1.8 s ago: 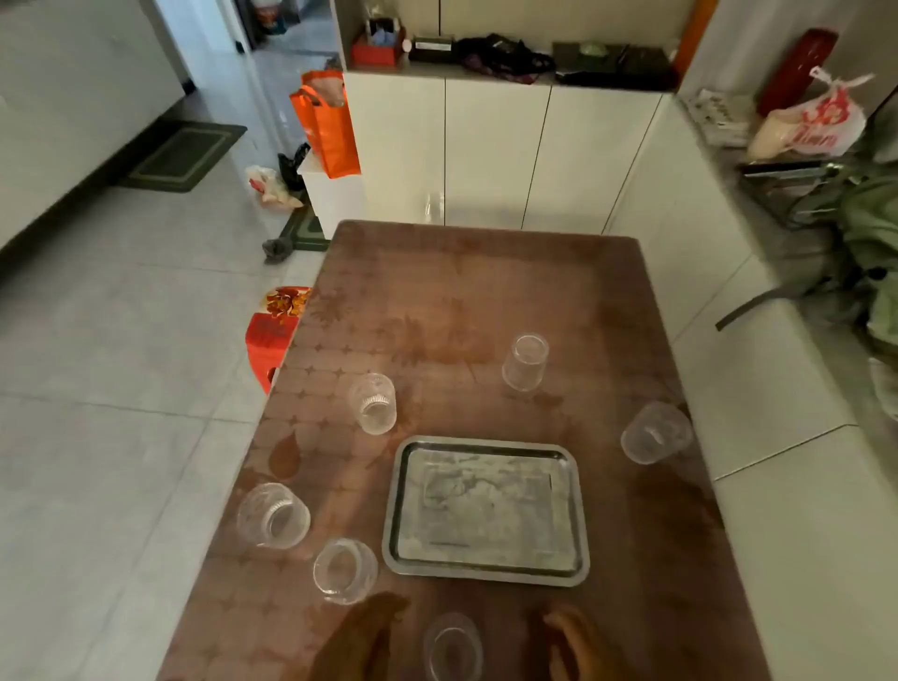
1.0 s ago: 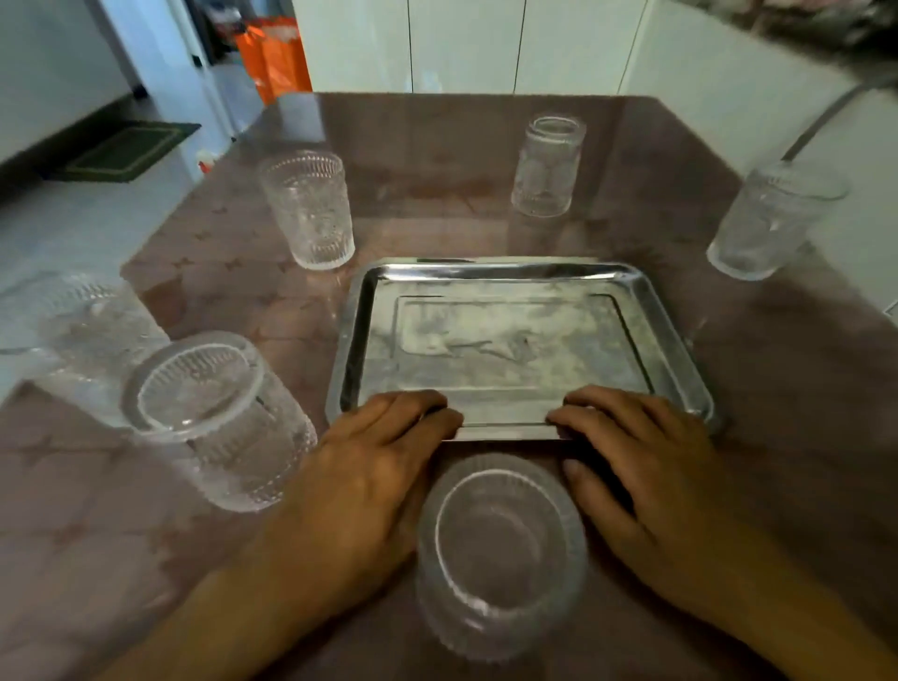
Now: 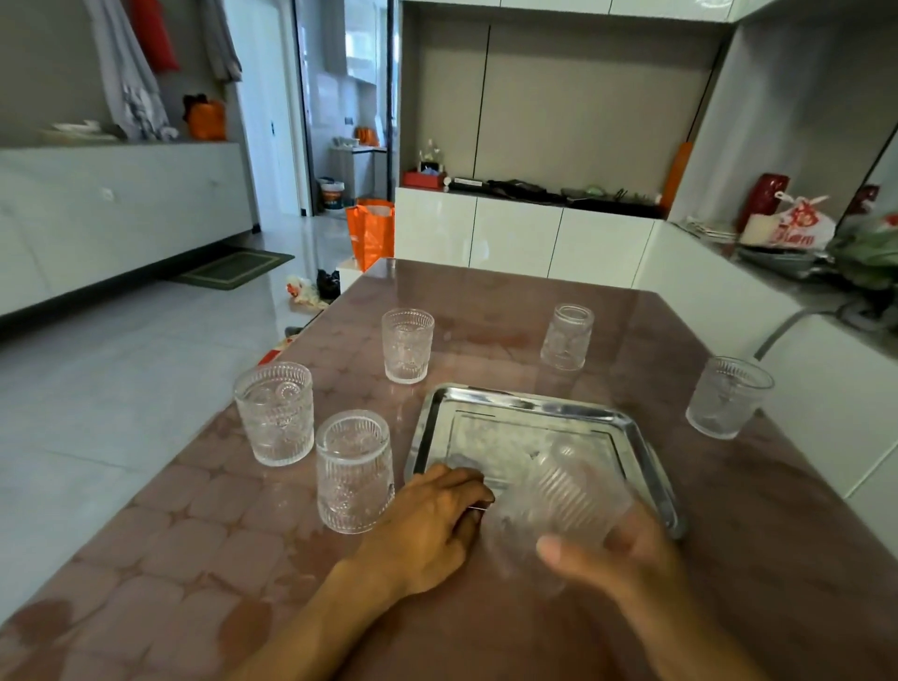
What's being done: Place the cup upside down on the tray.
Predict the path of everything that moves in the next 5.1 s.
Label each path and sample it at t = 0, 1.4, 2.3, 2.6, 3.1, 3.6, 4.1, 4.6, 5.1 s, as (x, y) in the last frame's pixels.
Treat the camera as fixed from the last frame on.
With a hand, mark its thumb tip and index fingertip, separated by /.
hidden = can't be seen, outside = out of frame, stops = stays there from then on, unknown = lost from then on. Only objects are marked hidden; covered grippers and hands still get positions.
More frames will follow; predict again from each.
clear ribbed glass cup: (557, 514) (472, 389) stops
clear ribbed glass cup: (354, 470) (354, 465) (575, 396) (533, 403) stops
clear ribbed glass cup: (276, 413) (276, 413) (276, 413) (276, 413) (276, 413) (276, 404) (485, 463) (637, 415) (591, 409)
left hand: (477, 509)/(495, 489) (392, 485)/(324, 403) (464, 480)/(431, 393) (462, 477)/(438, 414) (462, 479)/(432, 417) (308, 407)/(217, 375) (502, 492)/(492, 395) (462, 431)/(424, 396) (481, 481)/(435, 401)
right hand: (531, 590)/(537, 475) (456, 515)/(458, 469) (545, 404)/(577, 368) (510, 411)/(544, 372) (500, 414)/(540, 375) (495, 510)/(500, 466) (537, 435)/(486, 455) (600, 416)/(636, 389) (556, 424)/(598, 380)

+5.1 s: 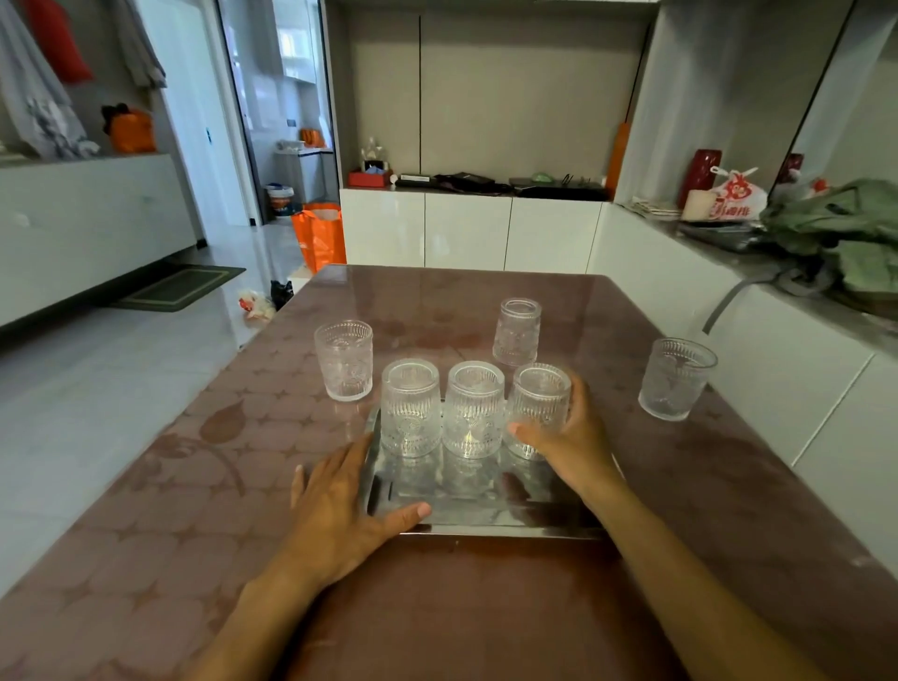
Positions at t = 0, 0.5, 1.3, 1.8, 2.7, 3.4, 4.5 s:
clear ribbed glass cup: (675, 379) (675, 379) (678, 379) (542, 407) (405, 452) stops
clear ribbed glass cup: (345, 361) (345, 361) (345, 361) (345, 361) (345, 361) (345, 361) (529, 453)
left hand: (423, 506)/(375, 420) (424, 507)/(374, 423) (416, 482)/(383, 430) (412, 491)/(385, 433) (363, 453)/(370, 416) (334, 403)/(323, 371) (468, 479)/(488, 475)
right hand: (506, 429)/(545, 378) (445, 478)/(454, 443) (690, 392)/(684, 385) (567, 443)/(573, 445) (374, 486)/(408, 407) (433, 514)/(450, 451) (546, 380)/(491, 406)

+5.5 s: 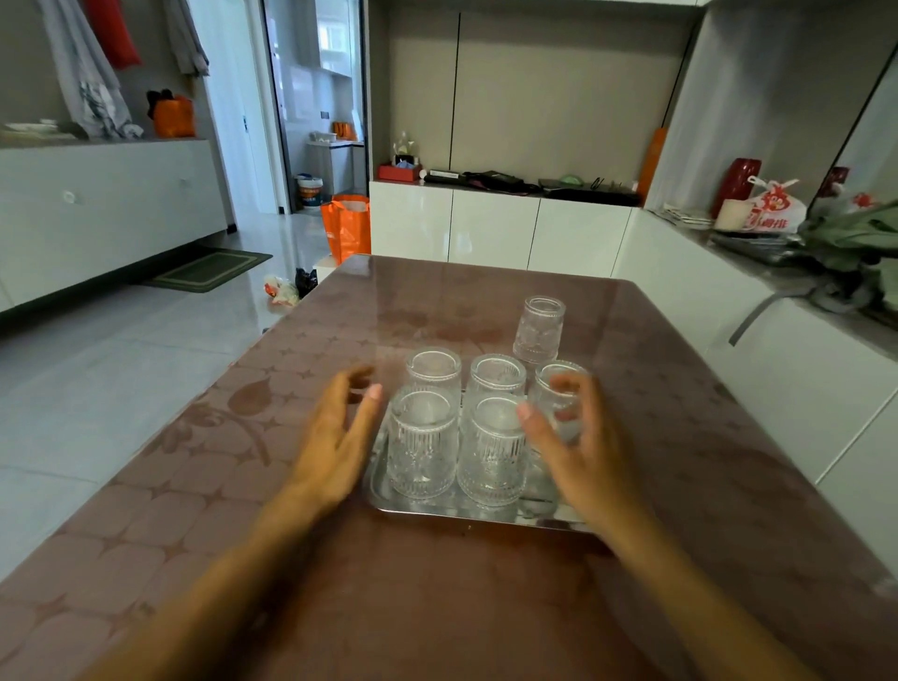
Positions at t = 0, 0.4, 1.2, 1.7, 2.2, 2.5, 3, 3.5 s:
clear ribbed glass cup: (539, 330) (539, 330) (577, 285) (599, 425) (571, 456) stops
left hand: (385, 392)/(387, 367) (364, 397)/(342, 380) (363, 394)/(344, 382) (356, 398)/(362, 413) (372, 423)/(378, 406) (398, 490)/(403, 376) (397, 490)/(420, 374) (428, 431)/(453, 338)
right hand: (518, 408)/(545, 380) (559, 311)/(582, 281) (575, 270)/(596, 254) (581, 416)/(601, 387) (561, 472)/(590, 389) (591, 512)/(583, 385) (585, 512)/(575, 387) (500, 444)/(475, 333)

